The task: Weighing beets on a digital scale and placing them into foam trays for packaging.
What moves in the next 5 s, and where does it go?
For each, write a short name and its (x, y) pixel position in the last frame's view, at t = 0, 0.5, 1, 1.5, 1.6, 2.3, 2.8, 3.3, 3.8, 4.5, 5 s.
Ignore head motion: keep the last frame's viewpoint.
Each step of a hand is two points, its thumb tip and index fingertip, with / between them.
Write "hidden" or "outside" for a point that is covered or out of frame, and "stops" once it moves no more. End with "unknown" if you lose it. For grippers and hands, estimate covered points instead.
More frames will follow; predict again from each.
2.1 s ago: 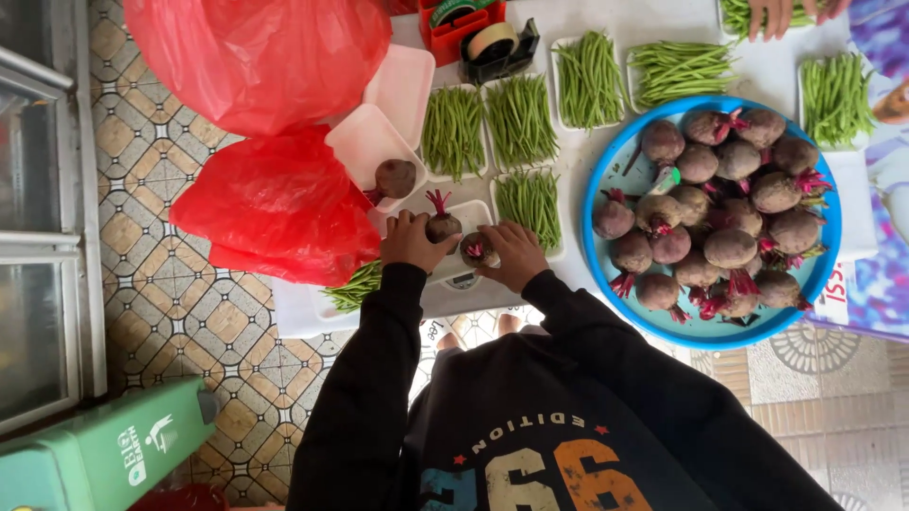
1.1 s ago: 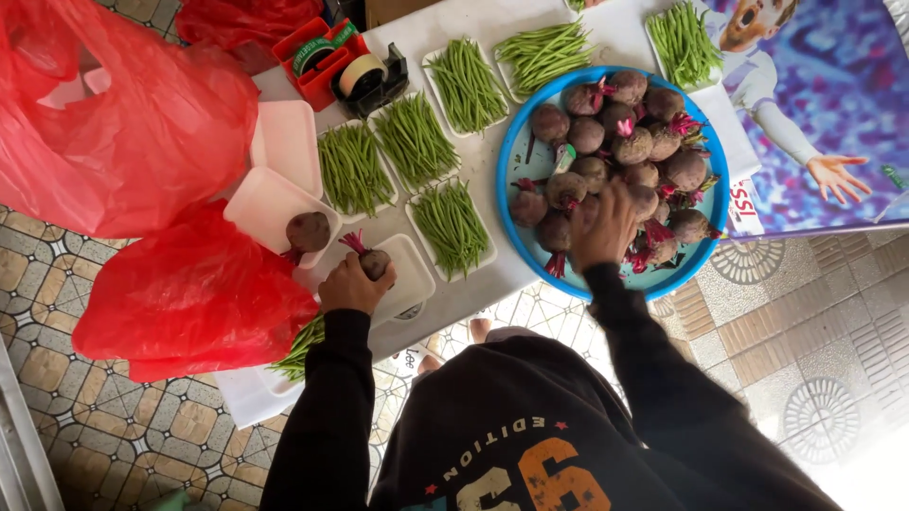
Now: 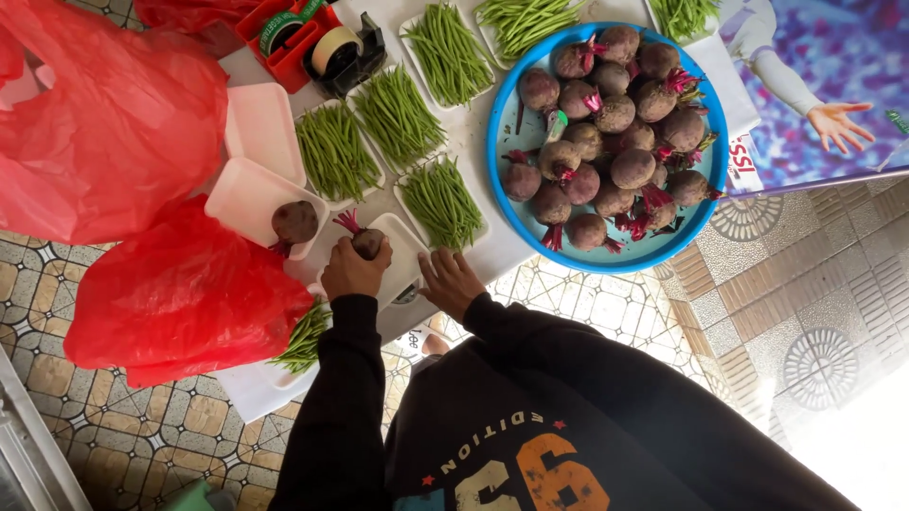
round beet with long pink stalks: (368, 244) (353, 230) (347, 241) (521, 177) (524, 184) (539, 227) (550, 256) (432, 339) (392, 339) (534, 257) (565, 221)
small oval beet with short stalk: hidden (359, 285) (361, 293) (486, 257) (509, 223) (522, 168) (531, 133) stops
small rough beet with short red stalks: (560, 159) (560, 159) (560, 159) (560, 159) (560, 159) (560, 159) (560, 159) (559, 166) (587, 143) (594, 217) (633, 220)
oblong dusty beet: hidden hidden hidden hidden (605, 166) (587, 153) stops
left hand: (387, 242)/(352, 246) (358, 220)/(341, 237) (345, 228)/(343, 249) (523, 180)/(499, 180) (546, 143)/(520, 148) (546, 113)/(530, 99) (529, 287)/(547, 230) (464, 357)/(428, 310) (422, 347)/(382, 323) (554, 291)/(533, 229) (569, 225)/(576, 191)
right hand: (417, 290)/(418, 256) (424, 289)/(418, 267) (428, 274)/(424, 261) (537, 191)/(543, 185) (581, 166)/(606, 153) (541, 224)/(583, 202) (563, 231)/(551, 236) (566, 186)/(547, 147) (581, 168)/(597, 115) (605, 205)/(597, 180) (646, 196)/(602, 181)

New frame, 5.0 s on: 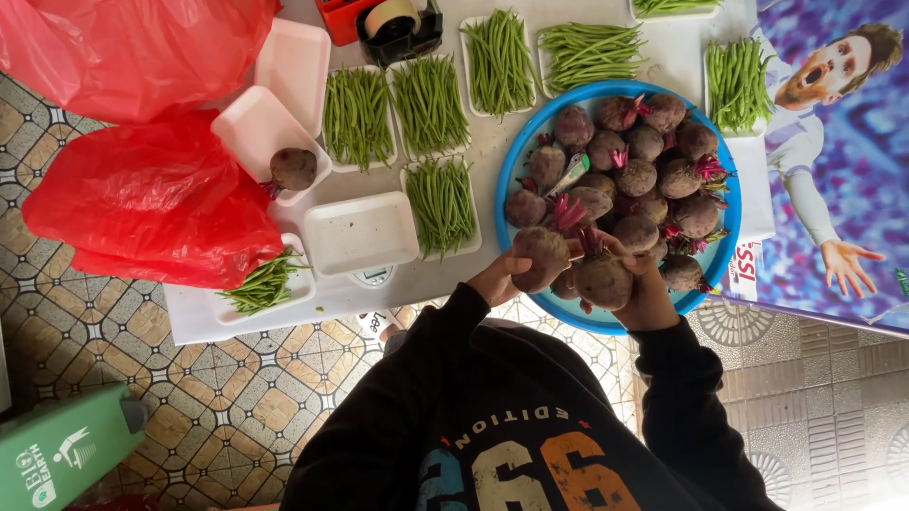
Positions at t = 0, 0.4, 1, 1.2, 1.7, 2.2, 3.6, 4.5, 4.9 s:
round beet with long pink stalks: (540, 257) (388, 262) (337, 238) (338, 240) (339, 246) stops
small rough beet with short red stalks: (604, 280) (486, 262) (383, 231) (384, 232) (390, 235) (387, 235) (390, 234) (541, 264) (549, 271)
left hand: (541, 262)/(561, 232) (418, 276)/(382, 247) (362, 250)/(319, 231) (364, 250)/(318, 227) (361, 259)/(320, 244) (357, 260)/(314, 242) (329, 258)/(283, 239) (355, 260)/(320, 238) (354, 261)/(319, 239)
right hand: (624, 261)/(590, 233) (481, 244)/(491, 233) (371, 247)/(394, 213) (366, 249)/(397, 213) (375, 253)/(398, 211) (374, 255)/(395, 212) (388, 243)/(412, 203) (536, 281)/(565, 255) (562, 310)/(583, 270)

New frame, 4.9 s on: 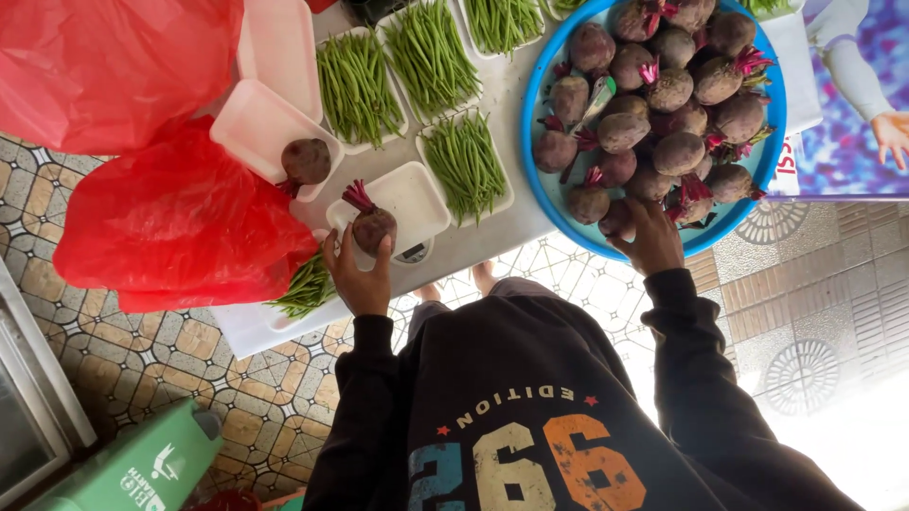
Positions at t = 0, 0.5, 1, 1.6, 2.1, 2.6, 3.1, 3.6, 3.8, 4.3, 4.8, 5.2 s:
round pinkish beet: (619, 220) (628, 203) (635, 218) (633, 237) stops
dark tapered beet with red stalks: (692, 206) (692, 206) (692, 206) (699, 208) (779, 215) (433, 201) (417, 217) (419, 216) (422, 215) (422, 215) (422, 210) (499, 192)
left hand: (391, 240)/(351, 225) (388, 236)/(350, 222) (389, 239)/(352, 225) (389, 241)/(351, 227) (385, 242)/(350, 228) (386, 236)/(349, 233) (387, 237)/(347, 230) (392, 236)/(340, 224) (384, 238)/(334, 228) (385, 239)/(328, 228) (396, 232)/(345, 224) (396, 233)/(348, 227)
right hand: (608, 243)/(624, 198) (670, 190)/(613, 189) (648, 200)/(623, 204) (705, 200)/(714, 212) (789, 218)/(778, 215) (440, 225)/(431, 176) (443, 218)/(400, 219) (447, 222)/(406, 209) (471, 202)/(448, 178) (445, 215)/(451, 169) (402, 233)/(433, 164) (484, 201)/(522, 158)

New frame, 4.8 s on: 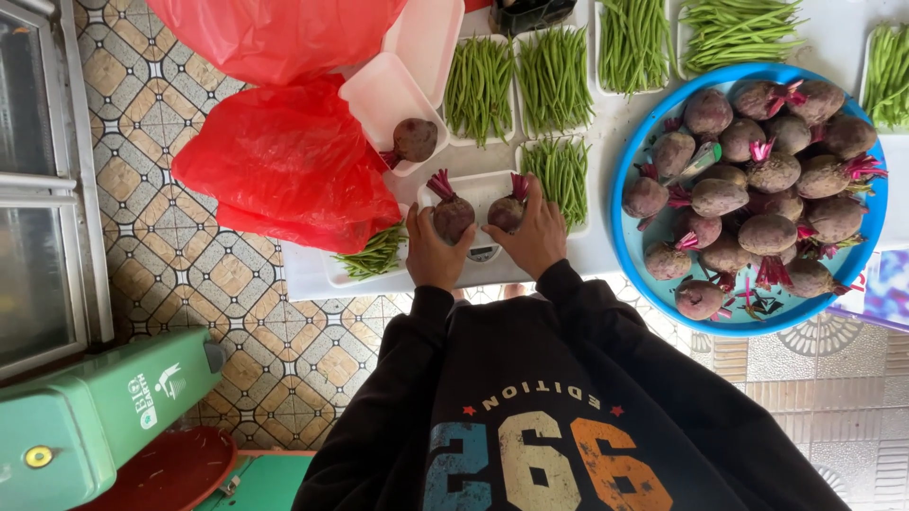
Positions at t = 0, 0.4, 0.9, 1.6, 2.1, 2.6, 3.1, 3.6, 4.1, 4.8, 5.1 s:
dark tapered beet with red stalks: (507, 214) (585, 220) (761, 290) (758, 298) stops
large brownish oval beet: (834, 219) (834, 219) (834, 219) (834, 219) (835, 216) outside (531, 238) (506, 218) (509, 209) stops
left hand: (476, 228)/(430, 207) (475, 229)/(432, 211) (475, 229)/(434, 212) (471, 232)/(432, 214) (468, 235)/(430, 215) (471, 232)/(433, 213) (476, 233)/(435, 212) (475, 232)/(433, 211) (465, 229)/(427, 211) (455, 238)/(416, 217) (476, 239)/(440, 204)
right hand: (482, 231)/(532, 176) (568, 224)/(616, 194) (782, 285)/(809, 303) (828, 269)/(853, 272) (812, 215)/(853, 209) outside (534, 258)/(515, 228) (525, 238)/(491, 225) (529, 233)/(523, 198) (552, 236)/(555, 203) (500, 232)/(518, 188)

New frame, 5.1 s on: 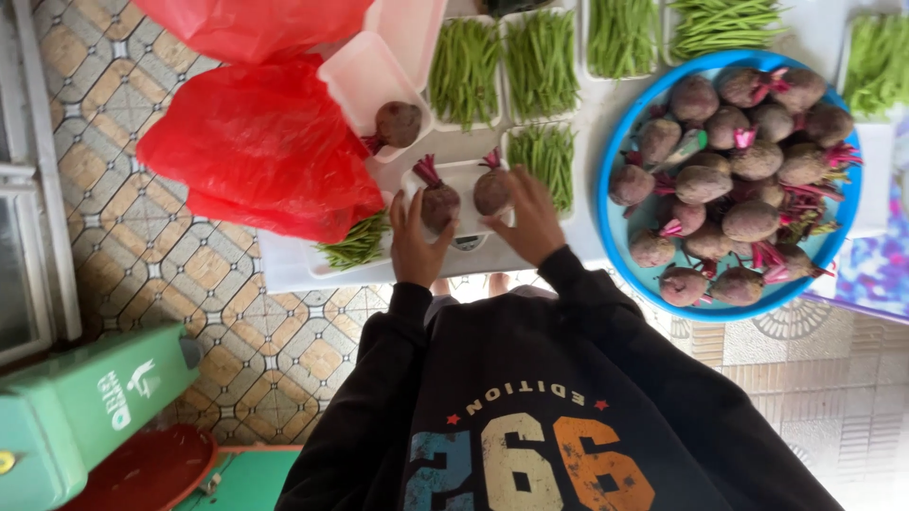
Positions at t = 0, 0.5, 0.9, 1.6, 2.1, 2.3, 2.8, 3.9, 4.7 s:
large brownish oval beet: (494, 192) (655, 179) (716, 164) stops
brown beet with magenta stalks: hidden hidden hidden hidden hidden hidden (817, 194) (492, 205) (497, 191)
right hand: (483, 218)/(502, 172) (633, 177)/(659, 163) (800, 223)/(835, 223) (869, 139)/(883, 154) (753, 206)/(771, 194) (759, 206)/(777, 200) (841, 198)/(815, 199) (508, 209)/(518, 180) (485, 215)/(510, 168)

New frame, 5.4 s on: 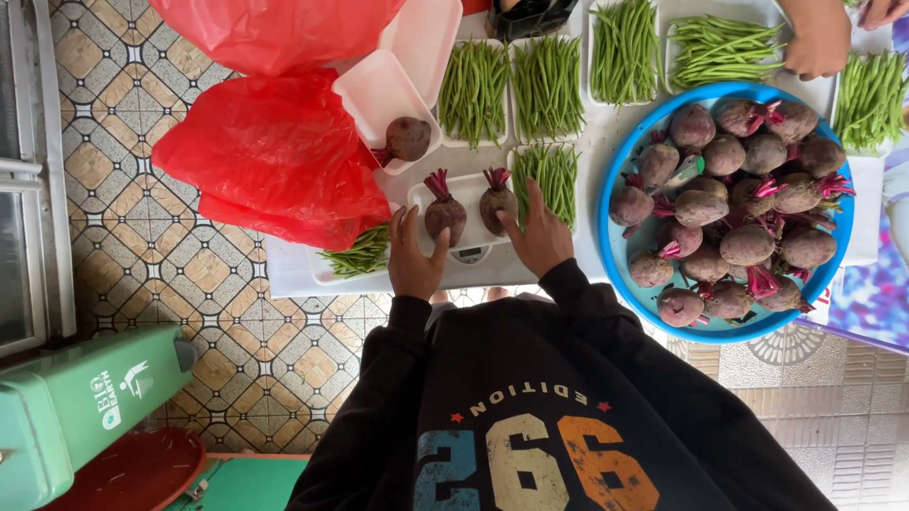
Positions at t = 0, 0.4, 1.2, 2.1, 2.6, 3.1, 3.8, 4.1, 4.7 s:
round beet with long pink stalks: (445, 220) (445, 220) (445, 220) (440, 215) (491, 214) (754, 246) (751, 185) stops
oblong dusty beet: (700, 207) (700, 207) (700, 207) (700, 207) (700, 207) (700, 207) (702, 197) (688, 202) (425, 201)
left hand: (448, 230)/(417, 206) (439, 229)/(412, 208) (422, 234)/(411, 212) (415, 233)/(407, 214) (424, 231)/(414, 214) stops
right hand: (501, 215)/(532, 180) (514, 210)/(535, 182) (487, 225)/(492, 197) (415, 230)/(435, 174) (466, 227)/(509, 180) (681, 251)/(775, 258) (661, 233)/(677, 196) (708, 183)/(693, 177) (404, 208)/(433, 187)

